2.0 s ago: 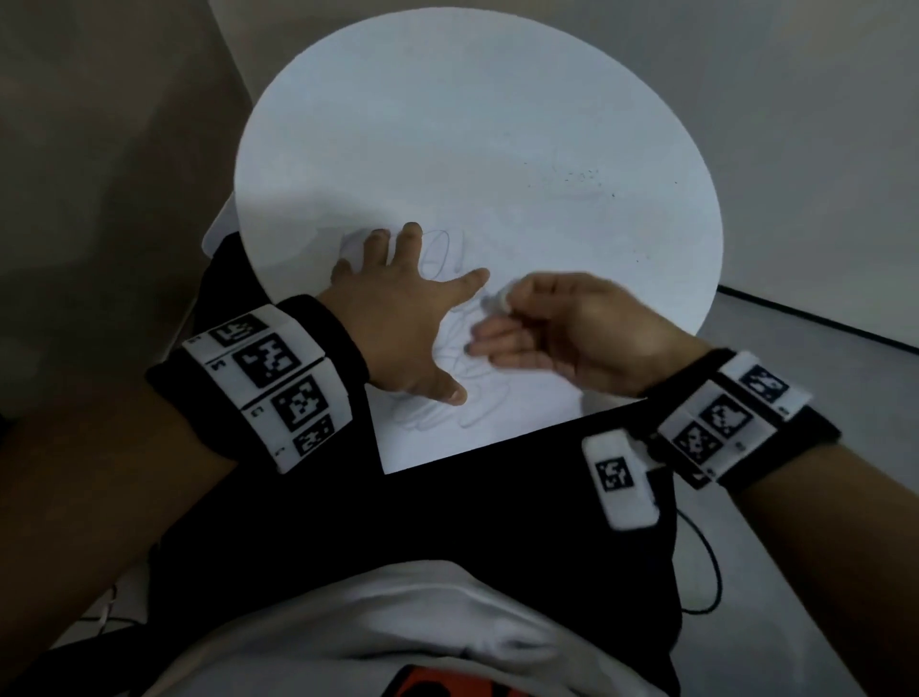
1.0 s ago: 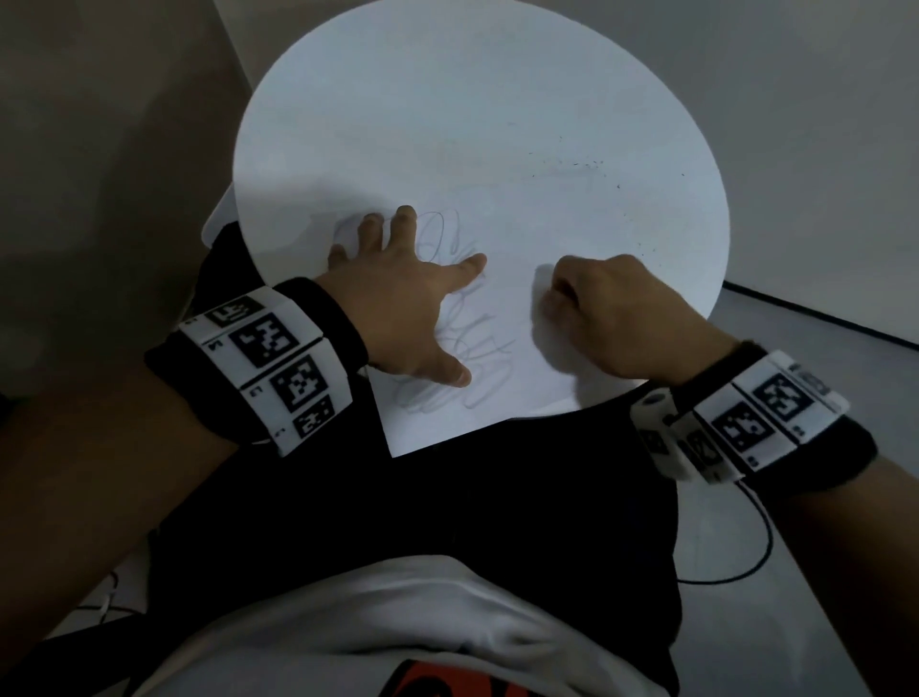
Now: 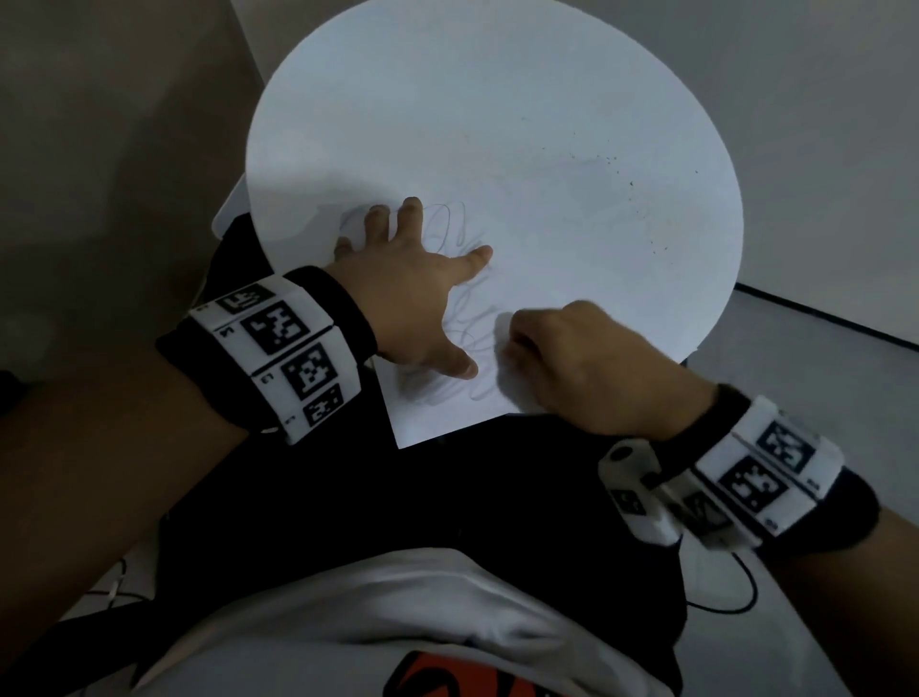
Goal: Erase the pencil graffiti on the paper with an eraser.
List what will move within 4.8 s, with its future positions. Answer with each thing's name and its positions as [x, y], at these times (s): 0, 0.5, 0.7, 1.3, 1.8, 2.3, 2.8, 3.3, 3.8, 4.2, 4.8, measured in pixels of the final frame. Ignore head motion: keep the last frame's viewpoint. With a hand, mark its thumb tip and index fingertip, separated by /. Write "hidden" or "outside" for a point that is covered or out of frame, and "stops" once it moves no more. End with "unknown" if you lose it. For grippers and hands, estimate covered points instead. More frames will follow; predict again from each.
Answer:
small white eraser: hidden hidden hidden hidden [522, 308] [514, 306] [601, 190] [600, 223] [572, 271] [545, 219] [590, 101]
white paper with pencil scribbles: [510, 295] [509, 292] [509, 289] [508, 290] [505, 286] [510, 292] [521, 308] [527, 318] [520, 306] [506, 285] [510, 284]
left hand: [482, 370]/[488, 242] [481, 366]/[485, 237] [482, 364]/[484, 234] [483, 364]/[481, 233] [478, 372]/[477, 225] [472, 380]/[471, 218] [468, 390]/[470, 224] [487, 375]/[475, 237] [479, 363]/[466, 212] [470, 347]/[456, 193] [471, 346]/[434, 191]
right hand: [507, 345]/[542, 360] [502, 355]/[529, 368] [517, 334]/[544, 351] [513, 359]/[540, 376] [529, 315]/[534, 346] [518, 311]/[504, 322] [602, 195]/[594, 201] [595, 236]/[574, 251] [576, 272]/[564, 285] [549, 225]/[537, 235] [589, 110]/[574, 117]

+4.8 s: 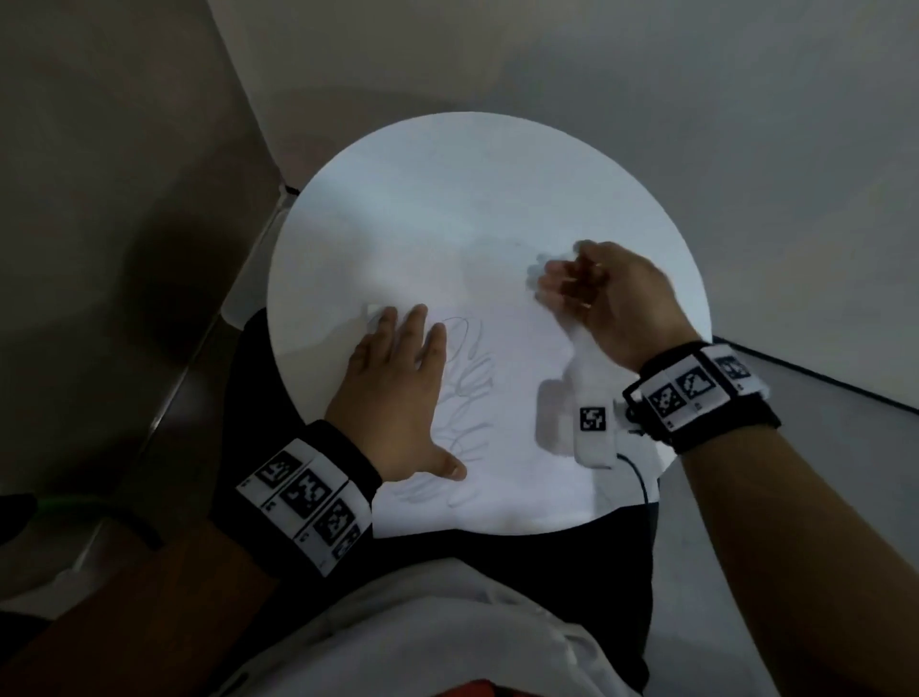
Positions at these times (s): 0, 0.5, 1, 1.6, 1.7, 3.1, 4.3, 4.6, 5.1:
left hand: [470, 467]/[438, 318] [471, 424]/[445, 336] stops
right hand: [576, 253]/[564, 260] [470, 326]/[485, 357] [488, 326]/[504, 353] [482, 333]/[500, 362] [485, 326]/[503, 354] [492, 333]/[506, 362] [493, 339]/[507, 368] [491, 346]/[506, 376] [487, 349]/[504, 379]

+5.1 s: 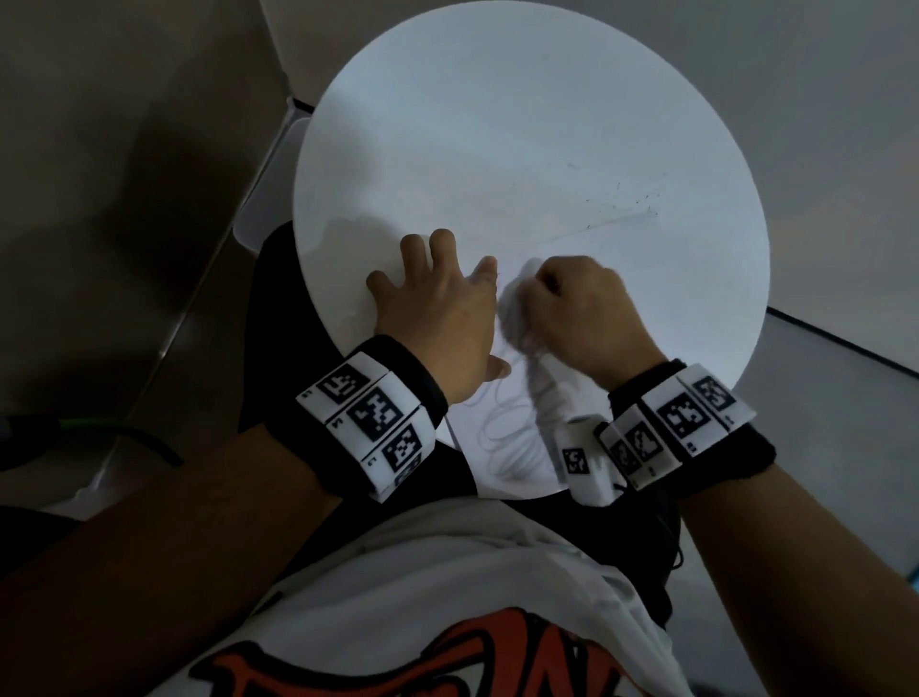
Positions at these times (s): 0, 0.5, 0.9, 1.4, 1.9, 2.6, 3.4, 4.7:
right hand: [534, 279]/[552, 312] [532, 286]/[548, 320] [536, 292]/[546, 328] [521, 310]/[536, 346] [532, 306]/[549, 342] [532, 317]/[554, 351] [555, 309]/[572, 345] [539, 328]/[559, 366]

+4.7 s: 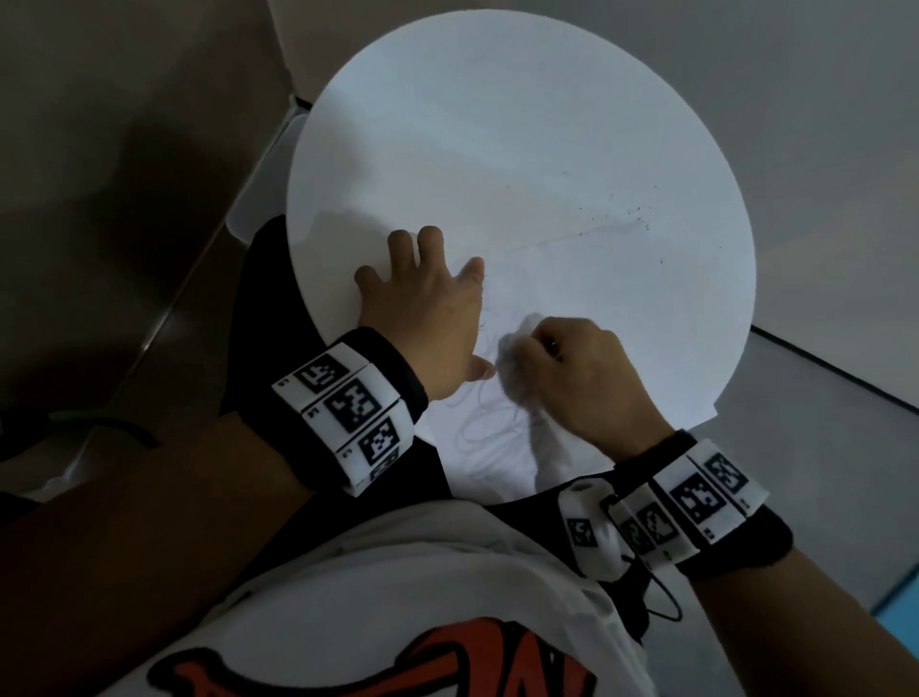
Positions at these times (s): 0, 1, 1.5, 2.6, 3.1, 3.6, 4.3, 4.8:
small white eraser: hidden [534, 272] [507, 291] [593, 372] [587, 373] [588, 386] [574, 399] [564, 409]
white paper with pencil scribbles: [543, 359] [558, 364] [555, 375] [550, 404] [546, 425] [565, 432] stops
left hand: [498, 366]/[468, 268] [490, 391]/[455, 264] [492, 371]/[472, 224] [503, 400]/[514, 321] [539, 404]/[514, 319] [553, 437]/[539, 336] [554, 450]/[545, 330] [553, 450]/[545, 328]
right hand: [527, 331]/[544, 370] [529, 279]/[515, 296] [505, 294]/[486, 302] [596, 365]/[599, 389] [584, 379]/[605, 400] [583, 396]/[596, 396] [572, 408]/[586, 405] [569, 418]/[575, 411]

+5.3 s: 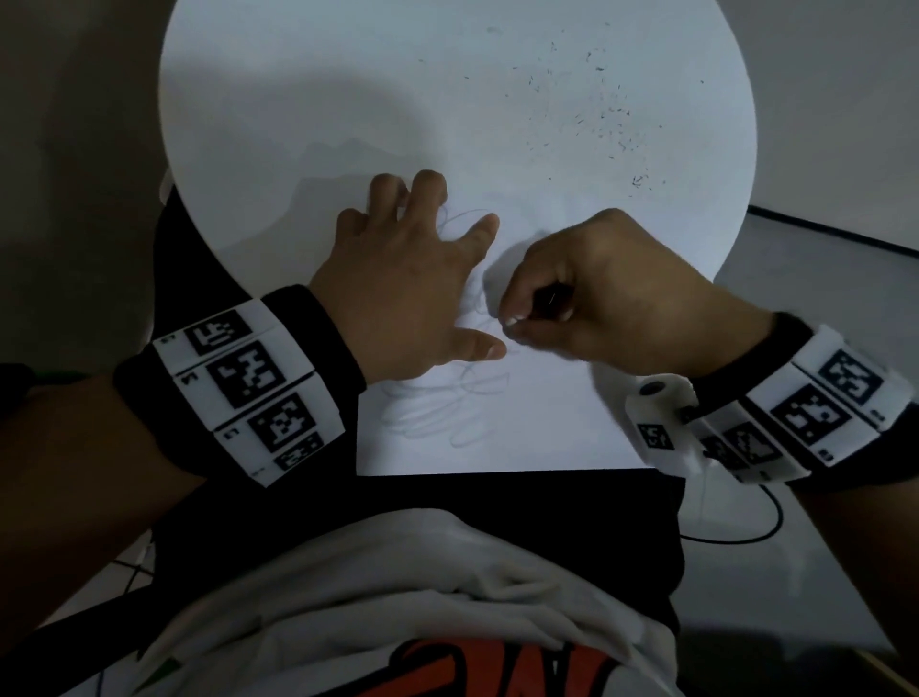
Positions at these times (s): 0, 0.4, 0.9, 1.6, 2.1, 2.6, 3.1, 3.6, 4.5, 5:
small white eraser: [510, 322] [536, 282] [521, 284] [502, 298] [482, 313] [473, 314] [491, 293] [498, 287] [507, 304] [502, 314]
left hand: [506, 351]/[488, 219] [504, 349]/[486, 217] [504, 350]/[488, 219] [509, 356]/[496, 227] [510, 363]/[501, 246] [506, 366]/[495, 236] [505, 360]/[484, 221] [498, 365]/[479, 225] [485, 381]/[467, 217] [489, 370]/[476, 213]
right hand: [521, 325]/[518, 320] [536, 295]/[533, 288] [520, 297]/[516, 292] [511, 307]/[502, 301] [496, 319]/[483, 315] [486, 319]/[476, 320] [497, 305]/[490, 308] [500, 302]/[491, 303] [507, 307]/[511, 309] [504, 318]/[505, 316]

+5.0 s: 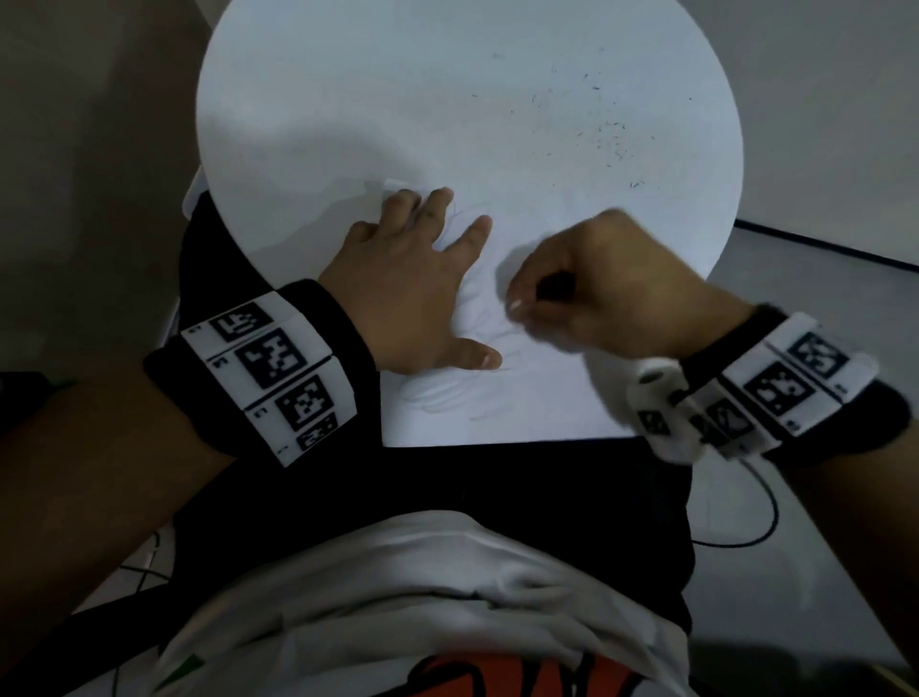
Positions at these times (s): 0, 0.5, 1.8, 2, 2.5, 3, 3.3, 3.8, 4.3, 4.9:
small white eraser: [514, 305] [514, 314] [487, 279] [495, 295] [503, 288] [523, 255] [518, 279] [529, 282] [518, 293] [507, 315]
white paper with pencil scribbles: [540, 309] [534, 294] [539, 285] [539, 286] [540, 280] [544, 255] stops
left hand: [503, 357]/[487, 214] [494, 353]/[499, 215] [503, 349]/[503, 214] [501, 350]/[501, 212] [498, 351]/[497, 205] [486, 328]/[485, 229] [488, 338]/[495, 221] stops
right hand: [516, 309]/[517, 307] [514, 320]/[515, 317] [488, 292]/[479, 292] [498, 302]/[488, 300] [504, 299]/[496, 298] [521, 261]/[530, 254] [516, 278]/[534, 286] [524, 296]/[553, 299] [514, 304]/[536, 302] [508, 321]/[524, 314]

